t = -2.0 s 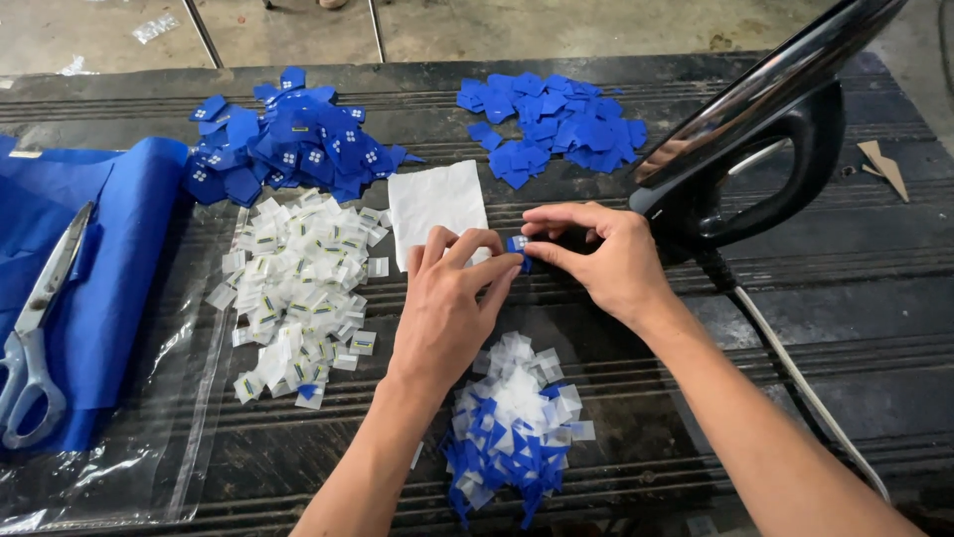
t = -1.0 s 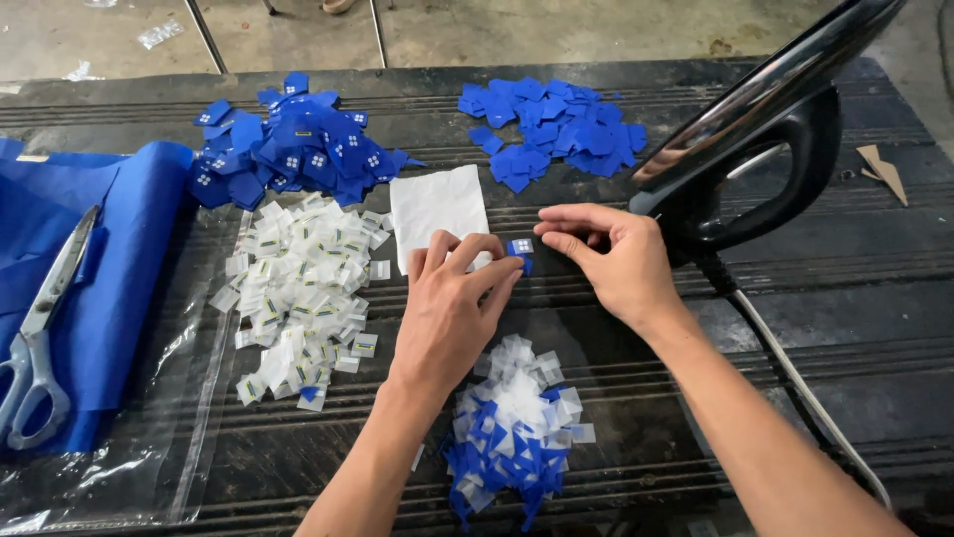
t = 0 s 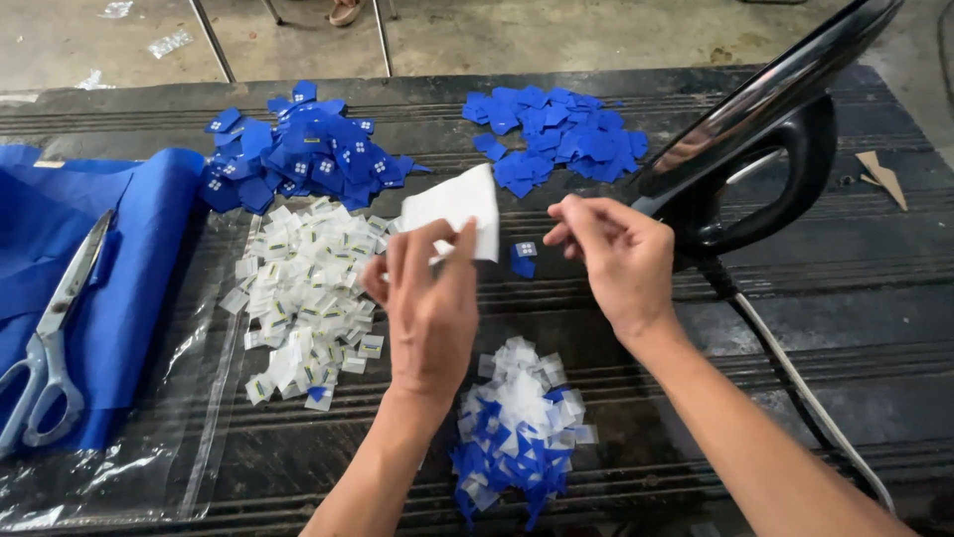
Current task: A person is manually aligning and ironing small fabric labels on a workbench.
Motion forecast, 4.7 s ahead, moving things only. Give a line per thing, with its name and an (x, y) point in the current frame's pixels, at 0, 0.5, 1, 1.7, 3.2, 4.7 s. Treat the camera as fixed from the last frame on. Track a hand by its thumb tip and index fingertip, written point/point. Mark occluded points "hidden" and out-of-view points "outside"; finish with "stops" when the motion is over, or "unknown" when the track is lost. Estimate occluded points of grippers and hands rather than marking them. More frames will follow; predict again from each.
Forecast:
black clothes iron: (754, 142) (754, 142) (754, 142) (754, 142) (757, 136) (670, 265)
white pressing cloth: (452, 213) (526, 235) (527, 262) (530, 266) (527, 275) (527, 277)
left hand: (455, 254)/(475, 228) (458, 272)/(475, 206) (488, 254)/(474, 221) (491, 258)/(493, 251) (493, 273)/(502, 255) (492, 272)/(497, 254)
right hand: (558, 200)/(546, 208) (572, 221)/(583, 194) (568, 240)/(575, 222) (566, 245)/(569, 234) (766, 194)/(819, 192) (629, 196)/(665, 232)

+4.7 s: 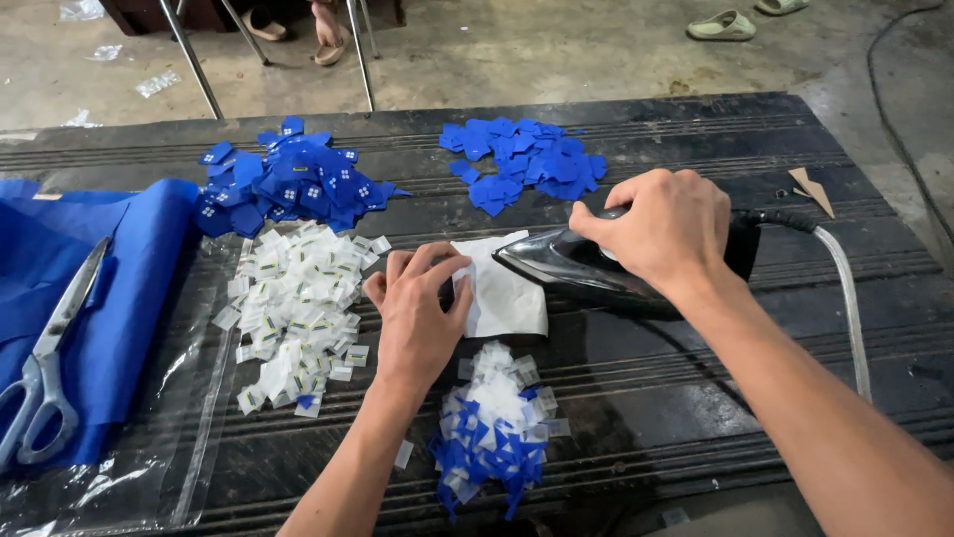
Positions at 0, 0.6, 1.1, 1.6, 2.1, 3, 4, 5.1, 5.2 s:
black clothes iron: (623, 268) (629, 273) (631, 272) (637, 248) (671, 153) stops
white pressing cloth: (499, 286) (498, 285) (500, 285) (501, 286) (499, 285) (499, 280) (494, 253) (451, 236) (448, 239)
left hand: (466, 281)/(471, 266) (464, 280)/(470, 266) (467, 282)/(472, 266) (466, 280)/(471, 265) (464, 281)/(471, 268) (465, 273)/(471, 260) (487, 284)/(494, 274) (447, 278)/(452, 242) (467, 283)/(450, 250)
right hand: (584, 210)/(617, 240) (593, 219)/(617, 242) (596, 219)/(622, 241) (622, 178)/(636, 196) (748, 125)/(723, 153) (641, 236)/(630, 245) (559, 241)/(558, 247) (504, 281)/(503, 272) (506, 280)/(505, 276)

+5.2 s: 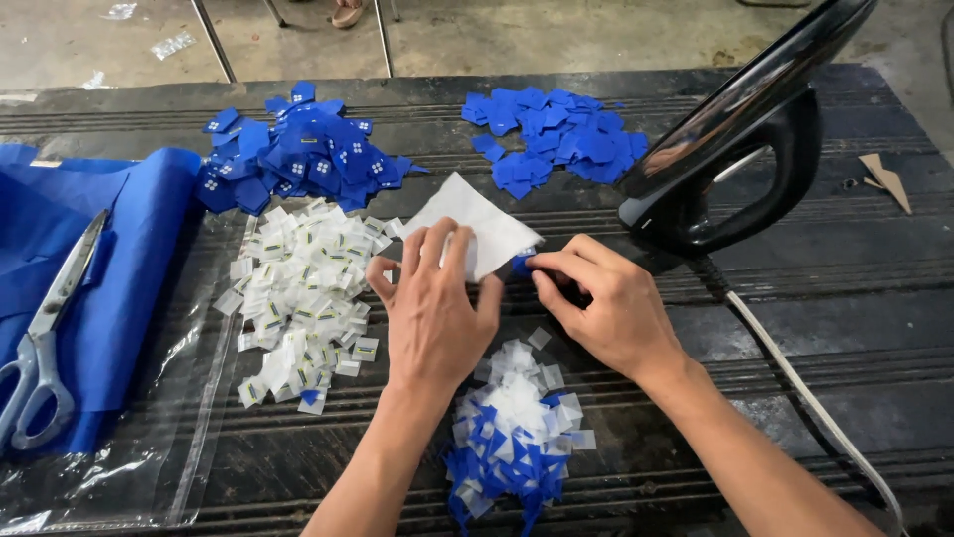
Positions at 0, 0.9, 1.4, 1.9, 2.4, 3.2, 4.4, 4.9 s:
white pressing cloth: (470, 225) (435, 229) stops
blue fabric piece with white logo: (522, 263) (523, 267) (518, 264) (526, 257) (525, 251) (524, 250) (503, 246) (496, 246)
left hand: (488, 275)/(471, 237) (511, 269)/(503, 240) (518, 283)/(511, 258) (525, 257)/(522, 248) (520, 258)/(515, 235) (515, 263)/(502, 219) (493, 249)/(491, 224) (486, 247)/(489, 227)
right hand: (533, 274)/(531, 269) (527, 273)/(525, 243) (525, 265)/(524, 246) (527, 256)/(527, 241) (529, 257)/(526, 236) (528, 261)/(525, 251) (539, 258)/(540, 242) (547, 375)/(517, 352)

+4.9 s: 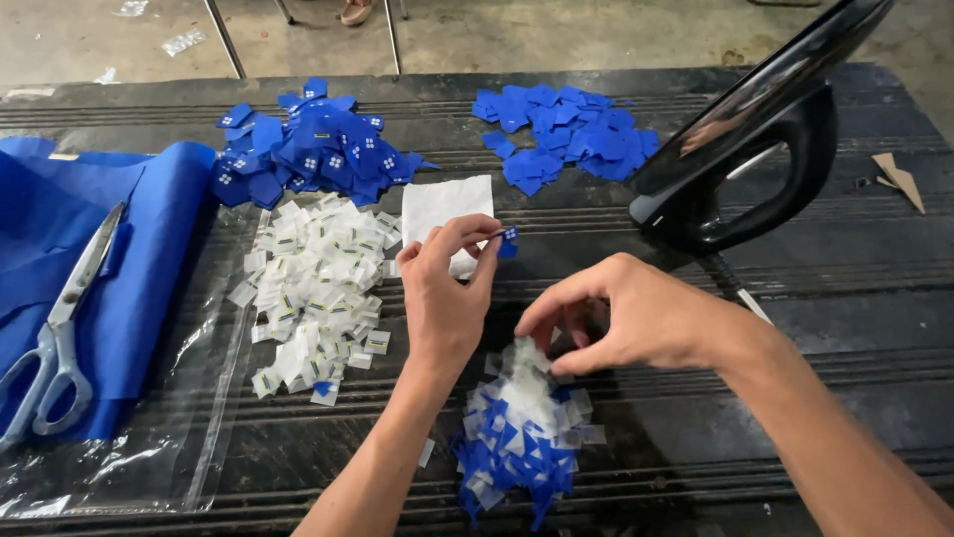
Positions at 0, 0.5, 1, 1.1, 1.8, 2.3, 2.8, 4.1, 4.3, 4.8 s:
blue fabric piece with white logo: (507, 242) (508, 242) (467, 203) (433, 168) hidden hidden hidden hidden hidden hidden
left hand: (496, 243)/(500, 223) (498, 244)/(499, 222) (456, 206)/(464, 193) (424, 173)/(429, 163) (437, 169)/(441, 160) (499, 236)/(510, 212) (512, 249)/(539, 181) (530, 197)/(536, 132) (534, 197)/(539, 135) (509, 185)/(481, 129)
right hand: (557, 370)/(527, 347) (533, 296)/(524, 283) (540, 255)/(534, 243) (539, 256)/(537, 248) (516, 251)/(516, 214) (514, 259)/(526, 203) (527, 267)/(533, 209) (521, 263)/(531, 198) (520, 262)/(533, 202) (513, 254)/(529, 206)

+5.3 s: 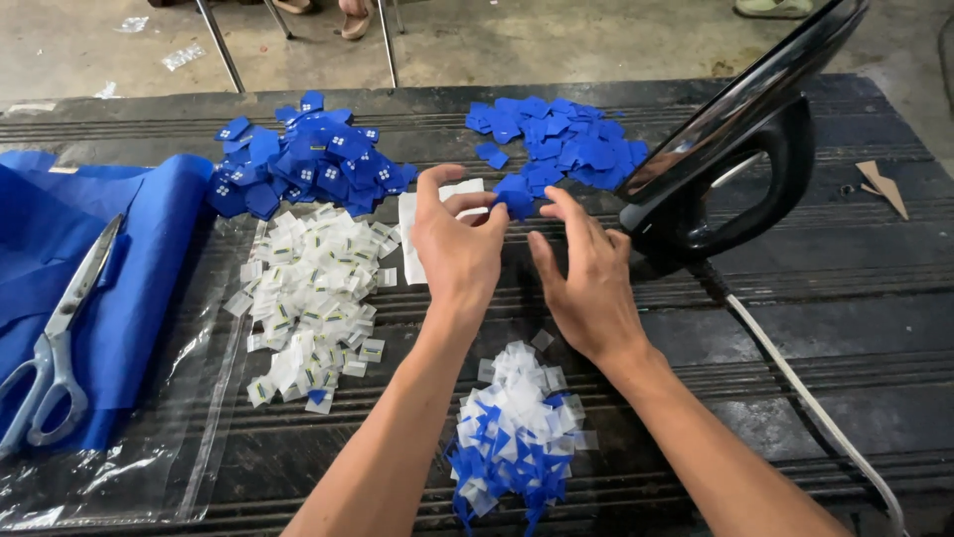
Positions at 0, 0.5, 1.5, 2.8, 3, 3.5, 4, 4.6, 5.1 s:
plain blue fabric piece: (514, 204) (533, 223) (504, 219) (522, 236) (523, 256) (518, 264) stops
left hand: (500, 210)/(461, 169) (517, 232)/(473, 189) (488, 227)/(494, 212) (509, 242)/(513, 229) (459, 231)/(473, 211) (457, 244)/(465, 232) (457, 243)/(465, 231) (382, 255)/(386, 225) (364, 283)/(346, 285)
right hand: (531, 236)/(546, 192) (533, 237)/(532, 213) (529, 346)/(513, 340) (530, 234)/(529, 226) (541, 244)/(538, 244) (530, 264)/(529, 241) (519, 262)/(518, 241) (533, 256)/(523, 244) (533, 258)/(523, 246)

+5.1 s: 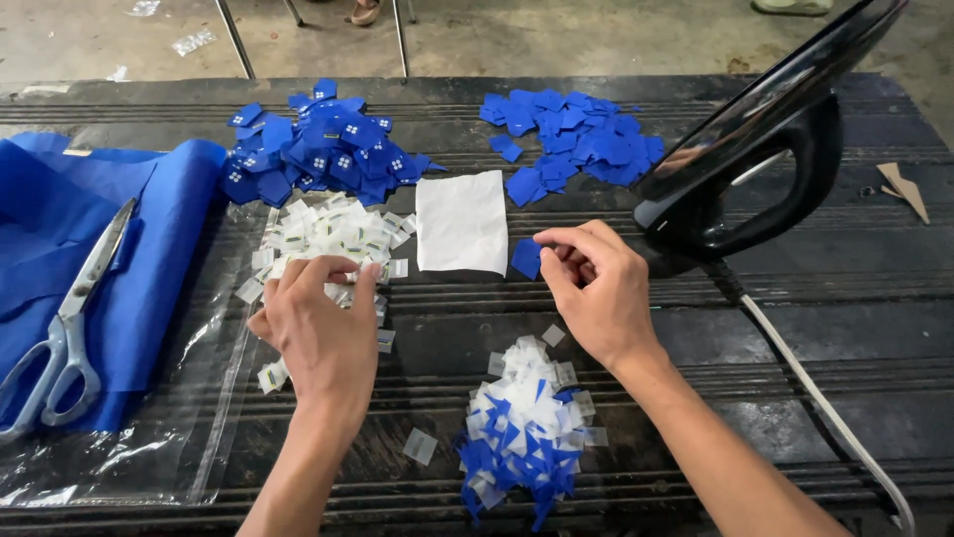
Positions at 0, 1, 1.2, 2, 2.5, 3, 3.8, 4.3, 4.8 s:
left hand: (377, 273)/(358, 275) (380, 232)/(396, 233) (439, 233)/(446, 235) (519, 256)/(522, 259) (522, 260)/(526, 269) (516, 258)/(522, 265) (515, 254)/(520, 260) (516, 252)/(522, 260) (511, 256)/(511, 248)
right hand: (548, 252)/(538, 240) (550, 248)/(537, 239) (551, 247)/(539, 239) (548, 252)/(539, 238) (547, 254)/(538, 240) (539, 262)/(531, 246) (515, 274)/(526, 262) stops

